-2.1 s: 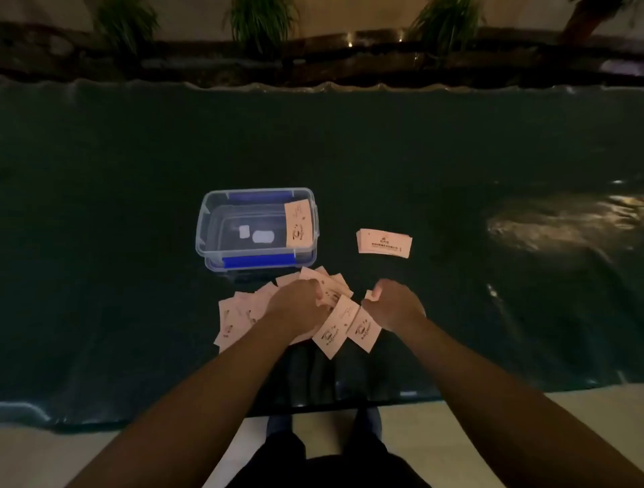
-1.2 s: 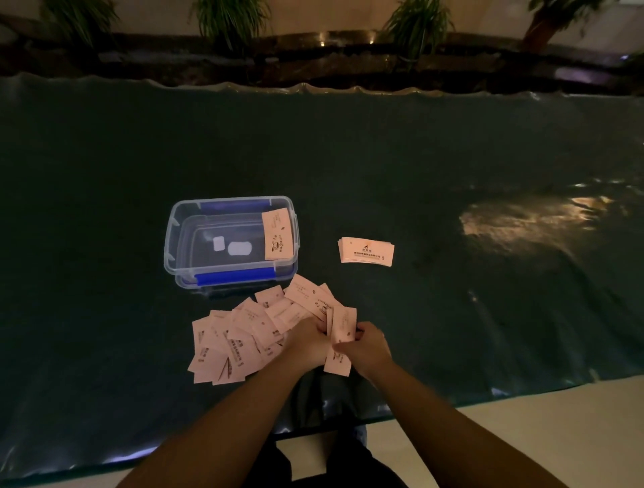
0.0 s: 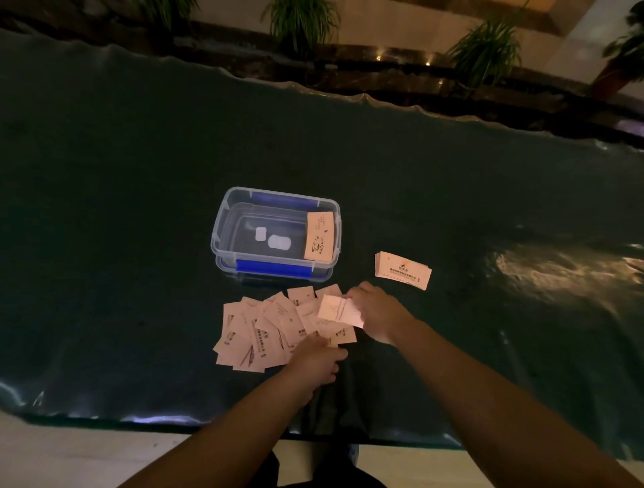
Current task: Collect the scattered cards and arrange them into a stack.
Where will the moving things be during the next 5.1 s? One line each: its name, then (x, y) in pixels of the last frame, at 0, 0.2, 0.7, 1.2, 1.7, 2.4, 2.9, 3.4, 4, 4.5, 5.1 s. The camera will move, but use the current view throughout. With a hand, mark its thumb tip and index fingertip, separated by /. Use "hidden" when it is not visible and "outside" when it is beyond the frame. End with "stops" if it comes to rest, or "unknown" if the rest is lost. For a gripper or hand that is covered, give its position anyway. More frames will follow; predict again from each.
large bunch of pink cards: (297, 326) (293, 325) (302, 326) (300, 327) (302, 330) (287, 324) (298, 322) (308, 325) (310, 328) (296, 330) (285, 332)
left hand: (345, 354)/(330, 344) (350, 359)/(335, 349) (349, 357)/(333, 341) (342, 344)/(323, 320) (349, 358)/(346, 340) (310, 352)/(301, 338) (315, 336)/(301, 319) (328, 340)/(321, 317) (339, 340)/(331, 318) (317, 339)/(300, 317) (273, 352)/(259, 335)
right hand: (362, 323)/(345, 295) (353, 329)/(328, 300) (361, 327)/(358, 306) (343, 317)/(352, 308) (347, 341)/(359, 328) (325, 334)/(325, 295) (340, 321)/(338, 310) (347, 324)/(347, 313) (344, 331)/(341, 320) (320, 336)/(326, 326) (307, 332)/(314, 318)

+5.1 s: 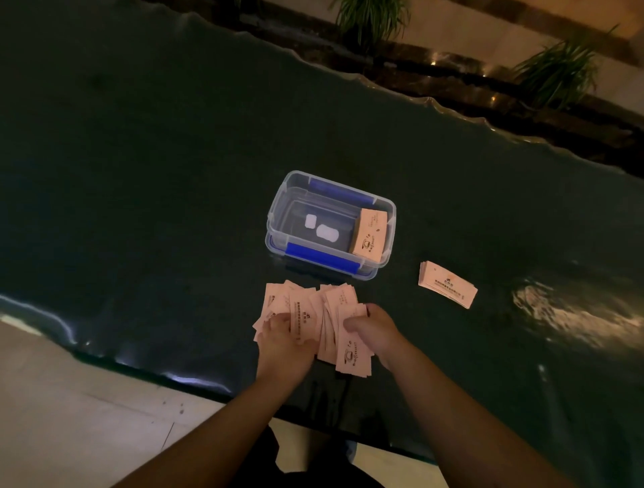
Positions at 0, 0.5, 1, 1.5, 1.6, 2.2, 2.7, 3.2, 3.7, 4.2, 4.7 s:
large bunch of pink cards: (324, 322) (320, 323) (321, 326) (322, 328) (321, 327) (321, 332) (327, 325) (338, 319) (349, 316) (333, 300) (335, 324)
left hand: (312, 340)/(298, 320) (321, 338)/(325, 335) (293, 319)/(281, 280) (292, 329)/(290, 289) (290, 333)/(276, 294) (297, 346)/(303, 342) (296, 333)/(302, 326) (300, 331)/(308, 318) (283, 297)/(296, 285) (310, 273)/(319, 278) (293, 337)/(258, 309)
right hand: (345, 327)/(352, 314) (334, 330)/(340, 317) (326, 330)/(335, 310) (327, 330)/(335, 313) (327, 329)/(335, 314) (326, 335)/(326, 326) (332, 337)/(328, 312) (346, 330)/(339, 300) (355, 325)/(350, 295) (335, 316)/(325, 277) (339, 317)/(338, 303)

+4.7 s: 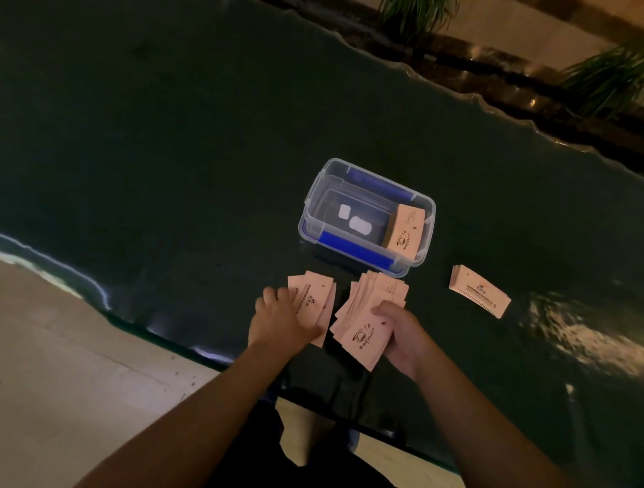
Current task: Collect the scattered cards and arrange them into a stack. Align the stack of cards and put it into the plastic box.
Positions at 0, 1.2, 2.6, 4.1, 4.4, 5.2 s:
large bunch of pink cards: (364, 318) (343, 318) (345, 280) (496, 286) (490, 287) (496, 310)
left hand: (320, 326)/(286, 294) (309, 312)/(305, 307) (359, 266)/(355, 259) (502, 270)/(463, 270) (495, 268)/(460, 272) (502, 306)/(482, 286)
right hand: (370, 312)/(370, 298) (349, 318)/(346, 302) (356, 271)/(353, 250) (507, 276)/(506, 285) (501, 275)/(500, 291) (504, 313)/(497, 309)

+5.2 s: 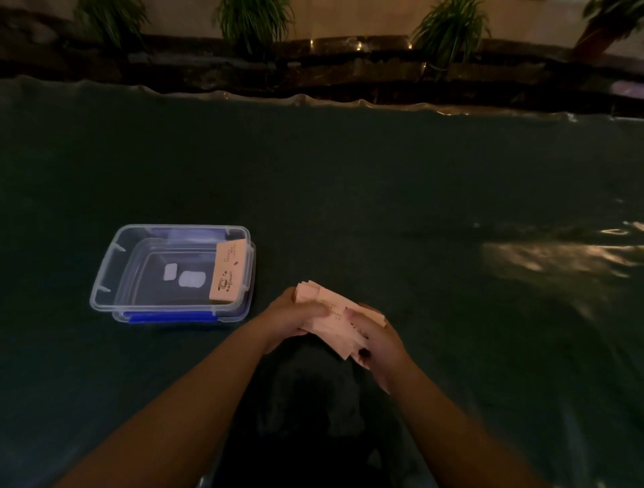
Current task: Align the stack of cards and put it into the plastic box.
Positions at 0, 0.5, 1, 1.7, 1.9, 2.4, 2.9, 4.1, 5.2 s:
large bunch of pink cards: (337, 317) (325, 307) (318, 332) (302, 332) (302, 334) (304, 334) (300, 338) (316, 337) (324, 315)
left hand: (329, 316)/(318, 297) (323, 299)/(284, 270) (318, 357)/(308, 292) (312, 375)/(294, 300) (314, 374)/(297, 299) (312, 372)/(300, 298) (311, 367)/(303, 314) (302, 372)/(288, 309) (311, 337)/(297, 288)
right hand: (346, 317)/(349, 311) (343, 319)/(330, 315) (322, 369)/(316, 316) (294, 374)/(314, 302) (298, 376)/(314, 300) (305, 370)/(312, 307) (310, 368)/(304, 320) (323, 368)/(346, 301) (328, 338)/(353, 290)

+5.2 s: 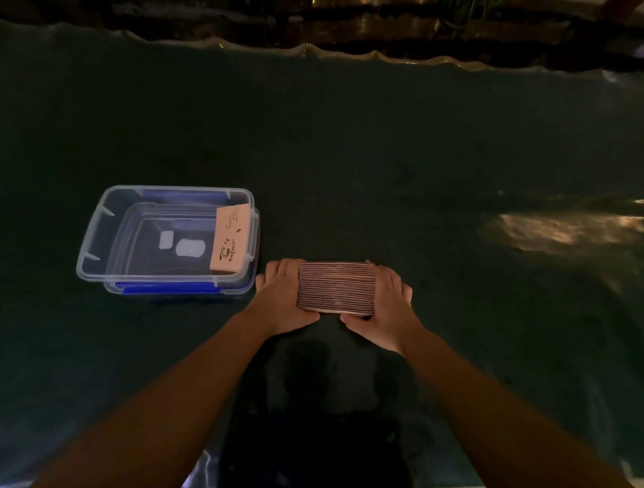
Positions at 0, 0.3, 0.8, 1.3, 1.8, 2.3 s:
large bunch of pink cards: (336, 288) (332, 292) (336, 290) (311, 261) (207, 232) (152, 222)
left hand: (322, 311)/(306, 259) (318, 318)/(303, 262) (330, 318)/(306, 262) (305, 296)/(295, 247) (192, 235)/(193, 202) (138, 211)/(152, 206)
right hand: (340, 312)/(367, 261) (341, 319)/(363, 271) (340, 318)/(363, 274) (314, 319)/(325, 266) (191, 247)/(226, 192) (136, 216)/(166, 214)

